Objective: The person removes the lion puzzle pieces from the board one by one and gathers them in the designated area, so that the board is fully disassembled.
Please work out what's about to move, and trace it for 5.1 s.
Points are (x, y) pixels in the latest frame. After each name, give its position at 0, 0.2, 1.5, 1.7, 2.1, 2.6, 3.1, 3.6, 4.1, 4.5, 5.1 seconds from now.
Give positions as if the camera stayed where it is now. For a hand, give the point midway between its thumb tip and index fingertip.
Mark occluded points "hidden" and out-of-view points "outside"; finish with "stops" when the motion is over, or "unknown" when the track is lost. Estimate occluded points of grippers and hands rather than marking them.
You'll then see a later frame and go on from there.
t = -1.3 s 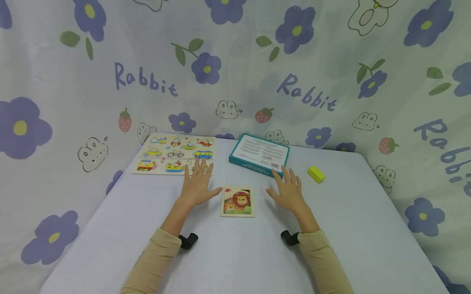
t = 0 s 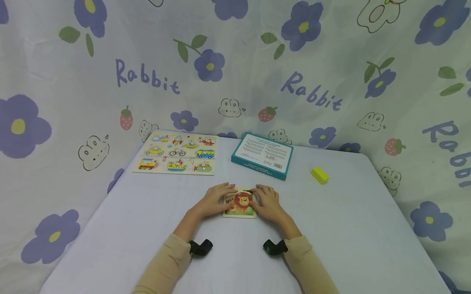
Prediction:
lion puzzle corner piece with brown mane: (248, 194) (248, 193) (249, 192) (249, 192) (250, 192) (255, 192) (263, 191) (280, 190) (291, 191) stops
right hand: (246, 198) (246, 199) (247, 196) (248, 195) (249, 195) (255, 193) (262, 190) (280, 189) (292, 190) stops

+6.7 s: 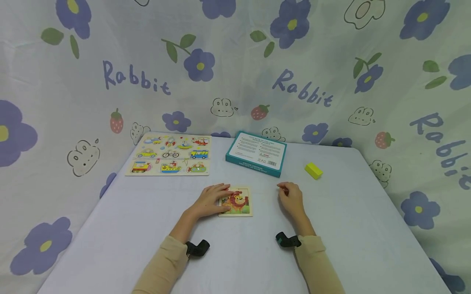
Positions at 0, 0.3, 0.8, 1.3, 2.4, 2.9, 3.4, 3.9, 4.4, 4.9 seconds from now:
lion puzzle edge piece with red mane: (237, 192) (237, 192) (237, 192) (237, 192) (237, 192) (237, 192) (238, 192) (241, 191) (246, 188) (254, 187)
right hand: (276, 189) (263, 191) (244, 197) (239, 197) (234, 195) (236, 193) (238, 192) (242, 190) (247, 188) (254, 186)

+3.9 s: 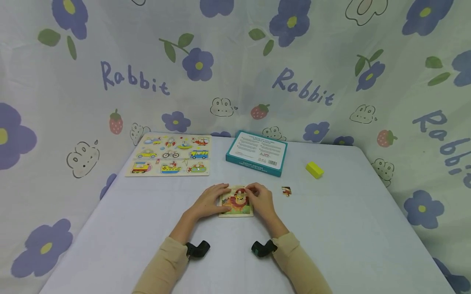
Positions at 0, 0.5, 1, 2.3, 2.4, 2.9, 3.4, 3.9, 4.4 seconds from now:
lion puzzle edge piece with red mane: (241, 191) (247, 188) (254, 187) (271, 189) (271, 189) stops
right hand: (242, 191) (248, 188) (254, 186) (271, 187) (272, 187) (274, 188) (275, 189) (274, 189) (272, 192)

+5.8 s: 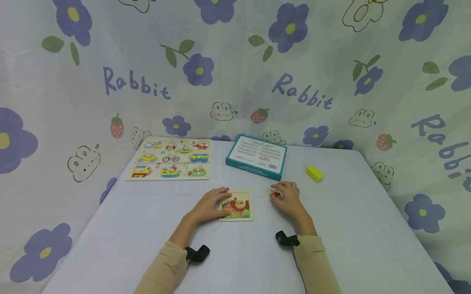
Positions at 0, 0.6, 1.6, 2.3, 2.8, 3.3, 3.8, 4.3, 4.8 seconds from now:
left hand: (227, 205) (226, 204) (218, 196) stops
right hand: (267, 194) (247, 199) (229, 205) (226, 203) (224, 202) (224, 202) (225, 201) (229, 198) (234, 197)

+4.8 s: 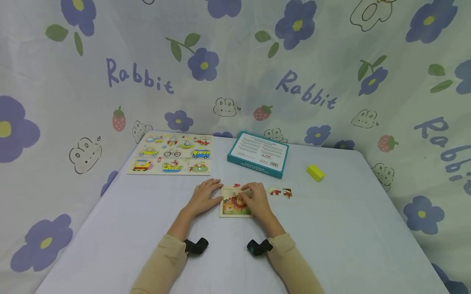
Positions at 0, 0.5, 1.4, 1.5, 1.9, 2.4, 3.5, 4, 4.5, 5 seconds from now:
lion puzzle corner piece with red logo: (235, 189) (242, 192) (254, 187) (256, 187) (265, 185) (267, 186) (263, 190) (263, 190) hidden hidden
right hand: (236, 194) (242, 193) (252, 186) (254, 186) (263, 185) (265, 185) (261, 188) (257, 190) (248, 195) (241, 205)

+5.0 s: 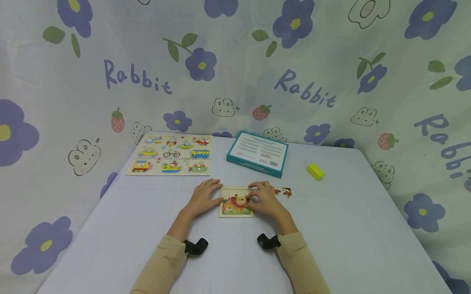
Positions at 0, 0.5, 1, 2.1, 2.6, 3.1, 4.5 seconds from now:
lion puzzle edge piece with face: (244, 200) (244, 200) (245, 200) (244, 200) (244, 200) (244, 200) (264, 196)
right hand: (241, 204) (240, 206) (240, 205) (238, 203) (238, 201) (237, 203) (261, 194)

